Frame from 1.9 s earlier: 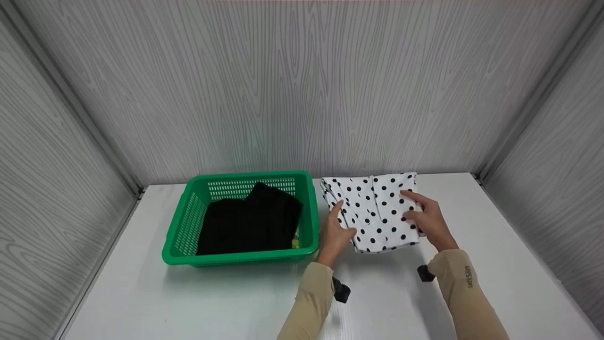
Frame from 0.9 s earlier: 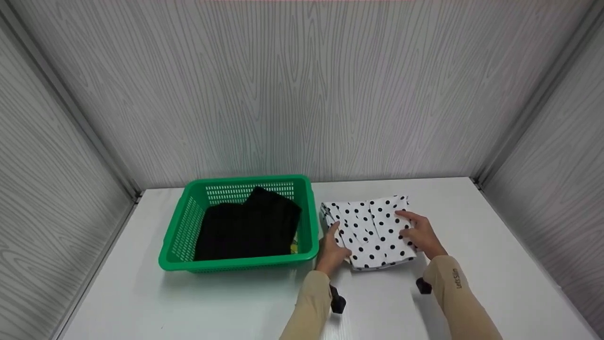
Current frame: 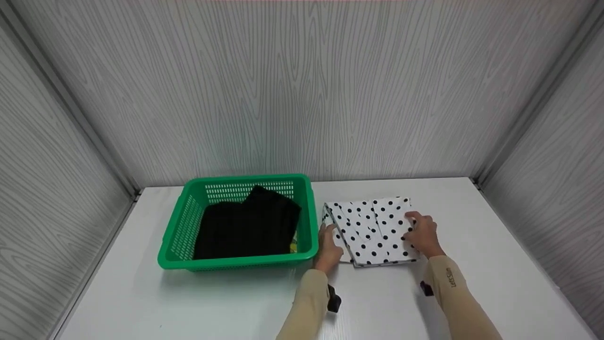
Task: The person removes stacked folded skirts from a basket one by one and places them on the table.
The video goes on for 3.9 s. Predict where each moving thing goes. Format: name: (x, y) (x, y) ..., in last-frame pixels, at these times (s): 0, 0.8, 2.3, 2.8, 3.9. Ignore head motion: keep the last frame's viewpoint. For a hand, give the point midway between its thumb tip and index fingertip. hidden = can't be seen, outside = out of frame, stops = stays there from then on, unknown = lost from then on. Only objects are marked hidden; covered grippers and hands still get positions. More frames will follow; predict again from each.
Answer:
left hand: (331, 233) (350, 260) (352, 233) (331, 219) (251, 219)
right hand: (402, 222) (404, 251) (378, 223) (357, 212) (286, 209)

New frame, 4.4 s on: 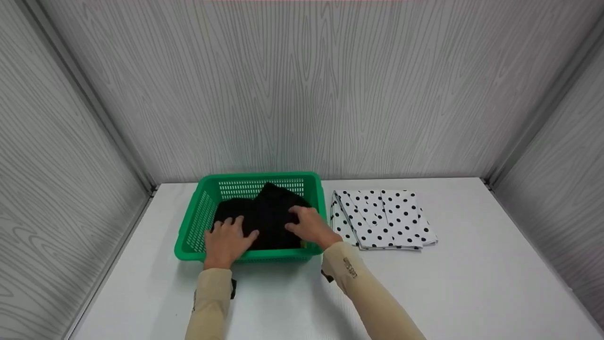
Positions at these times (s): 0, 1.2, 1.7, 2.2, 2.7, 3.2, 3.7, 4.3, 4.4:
left hand: (245, 220) (228, 218) (222, 217) (220, 215) (230, 222) (230, 221) (229, 220) (230, 208) (231, 206)
right hand: (284, 213) (285, 218) (284, 216) (293, 208) (273, 220) (275, 220) (276, 218) (284, 204) (285, 202)

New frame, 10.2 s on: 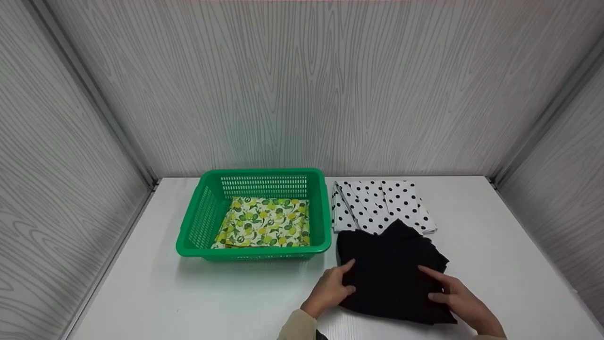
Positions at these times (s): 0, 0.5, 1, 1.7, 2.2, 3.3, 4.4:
left hand: (351, 269) (348, 266) (336, 271) (302, 229) (283, 223) (237, 212) (235, 213)
right hand: (416, 276) (413, 272) (430, 260) (377, 225) (354, 217) (317, 205) (288, 213)

